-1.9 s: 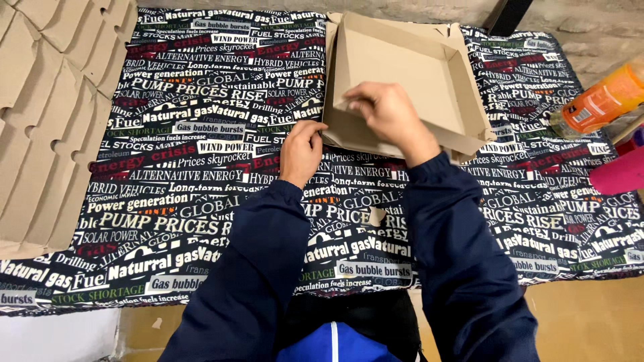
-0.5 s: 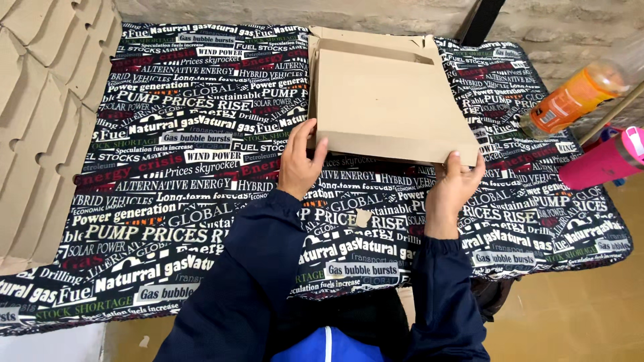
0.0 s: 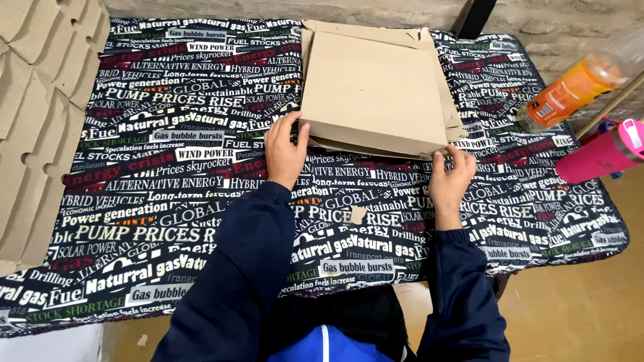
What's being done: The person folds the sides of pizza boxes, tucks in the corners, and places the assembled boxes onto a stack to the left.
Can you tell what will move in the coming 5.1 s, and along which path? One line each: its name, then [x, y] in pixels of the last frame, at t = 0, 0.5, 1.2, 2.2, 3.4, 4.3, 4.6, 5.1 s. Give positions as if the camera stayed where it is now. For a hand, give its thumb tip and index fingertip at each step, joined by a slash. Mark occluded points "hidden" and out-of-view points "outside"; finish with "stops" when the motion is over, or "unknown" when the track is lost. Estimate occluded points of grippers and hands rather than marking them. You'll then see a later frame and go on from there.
brown cardboard pizza box: [374, 93] [385, 91] [377, 91] [345, 95] [343, 104] [334, 110] [338, 108] [359, 120]
left hand: [308, 126]/[301, 114] [312, 132]/[313, 119] [327, 142]/[311, 117] [298, 140]/[280, 107] [282, 136]/[266, 104] [279, 134]/[267, 105] [281, 135]/[268, 105] [289, 147]/[284, 124]
right hand: [437, 154]/[446, 146] [448, 151]/[467, 134] [444, 144]/[451, 125] [379, 169]/[384, 150] [428, 97]/[448, 68] [422, 112]/[417, 98] [415, 118]/[429, 107] [429, 138]/[434, 120]

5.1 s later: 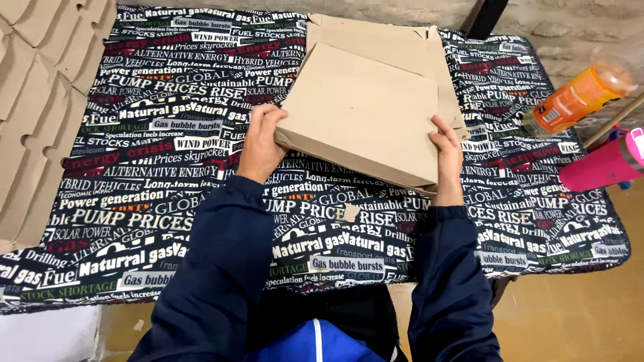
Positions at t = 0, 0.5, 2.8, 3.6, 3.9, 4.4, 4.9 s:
brown cardboard pizza box: [362, 116] [363, 126] hidden hidden hidden outside hidden
brown cardboard pizza box: [392, 48] [392, 48] [392, 48] [392, 48] [392, 48] [351, 66] [373, 51]
left hand: [291, 140]/[286, 115] [306, 168]/[297, 139] unknown
right hand: [434, 137]/[439, 118] [435, 138]/[430, 125] [395, 147]/[390, 142] [389, 150]/[387, 145] [382, 151]/[382, 144] [376, 142]/[382, 128] [382, 137]/[387, 123]

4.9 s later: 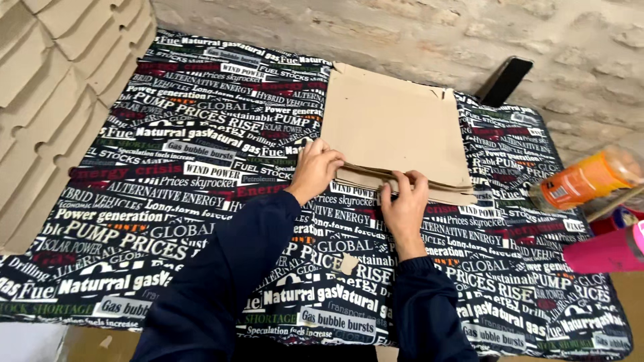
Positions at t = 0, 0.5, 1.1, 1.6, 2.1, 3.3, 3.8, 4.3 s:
brown cardboard pizza box: [394, 126] [386, 130] [383, 132] [383, 134] [385, 136] [342, 134] [381, 134] [382, 132]
left hand: [342, 164]/[342, 161] [315, 173]/[321, 171] [302, 177]/[304, 174] [309, 173]/[312, 171] [305, 171]/[319, 166] [309, 173]/[305, 162] [293, 169]/[303, 157] [309, 171]/[310, 169]
right hand: [388, 185]/[394, 173] [381, 186]/[388, 180] [368, 195]/[376, 184] [361, 197]/[366, 187] [368, 197]/[374, 184] [418, 199]/[435, 173] [366, 198]/[371, 182] [362, 188]/[364, 184]

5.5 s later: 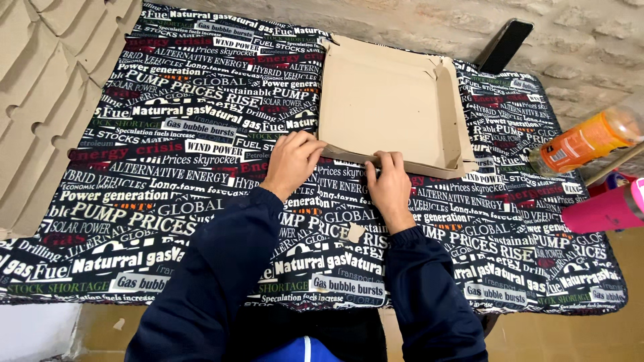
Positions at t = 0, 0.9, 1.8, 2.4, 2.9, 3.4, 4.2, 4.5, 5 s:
brown cardboard pizza box: [387, 106] [398, 107] [400, 104] [407, 103] [406, 102] [355, 115] [381, 106] [388, 107] [389, 105]
left hand: [320, 147]/[323, 144] [343, 169]/[351, 167] [334, 146]/[334, 144] [358, 148]/[358, 148] [317, 130]/[320, 126] [290, 136]/[292, 110] [331, 148]/[334, 140] [317, 158]/[316, 154] [336, 153]/[337, 151]
right hand: [366, 165]/[376, 155] [386, 167]/[390, 157] [370, 173]/[378, 153] [370, 171]/[376, 150] [374, 169]/[385, 148] [383, 167]/[386, 168] [381, 160]/[386, 158] [396, 161]/[401, 163] [394, 162]/[397, 161]

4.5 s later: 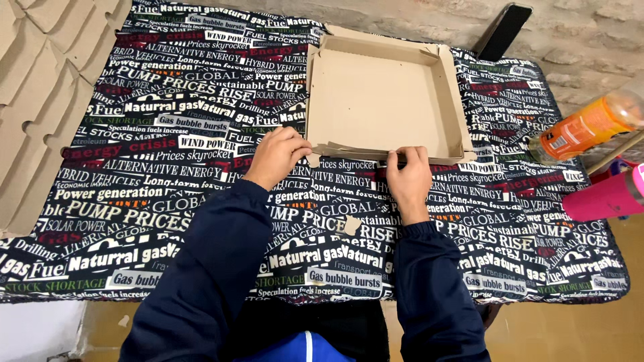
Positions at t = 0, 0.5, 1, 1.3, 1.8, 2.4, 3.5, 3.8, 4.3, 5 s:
brown cardboard pizza box: [382, 97] [384, 95] [385, 97] [388, 96] [390, 98] [393, 97] [390, 99] [388, 97] [382, 89] [406, 108]
left hand: [312, 150]/[310, 147] [331, 145]/[332, 143] [301, 146]/[306, 140] [315, 149]/[316, 148] [320, 149]/[321, 148] [333, 149]/[333, 146] [318, 135]/[316, 133] [322, 140]/[321, 135] [337, 154]/[337, 148] [347, 163]/[335, 134]
right hand: [392, 152]/[398, 153] [390, 153]/[393, 152] [387, 155]/[404, 149] [375, 161]/[391, 153] [372, 164]/[380, 150] [371, 163]/[375, 150] [359, 157]/[366, 159] [347, 153]/[345, 144] [422, 78]/[422, 75] [496, 153]/[503, 149]

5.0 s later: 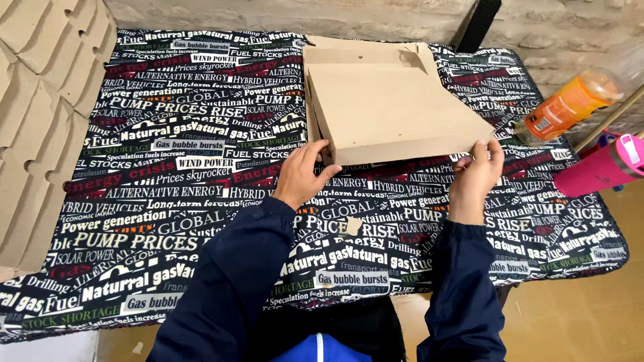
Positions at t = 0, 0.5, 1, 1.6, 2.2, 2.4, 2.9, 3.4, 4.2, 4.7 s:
brown cardboard pizza box: [390, 109] [378, 98] [378, 96] [381, 109] outside outside outside outside hidden hidden
brown cardboard pizza box blank: hidden hidden hidden [380, 104] [380, 104] [380, 104] [380, 104] [380, 104] [377, 96] [364, 100]
left hand: [340, 167]/[325, 141] [336, 154]/[328, 135] [341, 159]/[337, 136] [320, 159]/[320, 135] [92, 208]/[52, 199] outside outside outside [254, 177]/[248, 149] [297, 158]/[296, 146]
right hand: [481, 141]/[488, 138] [453, 148]/[460, 136] [442, 146]/[454, 136] [476, 148]/[462, 145] [444, 147]/[434, 152] [436, 147]/[426, 151] [430, 147]/[420, 154] [424, 150]/[417, 156] [378, 147]/[380, 144] [376, 146]/[376, 147]

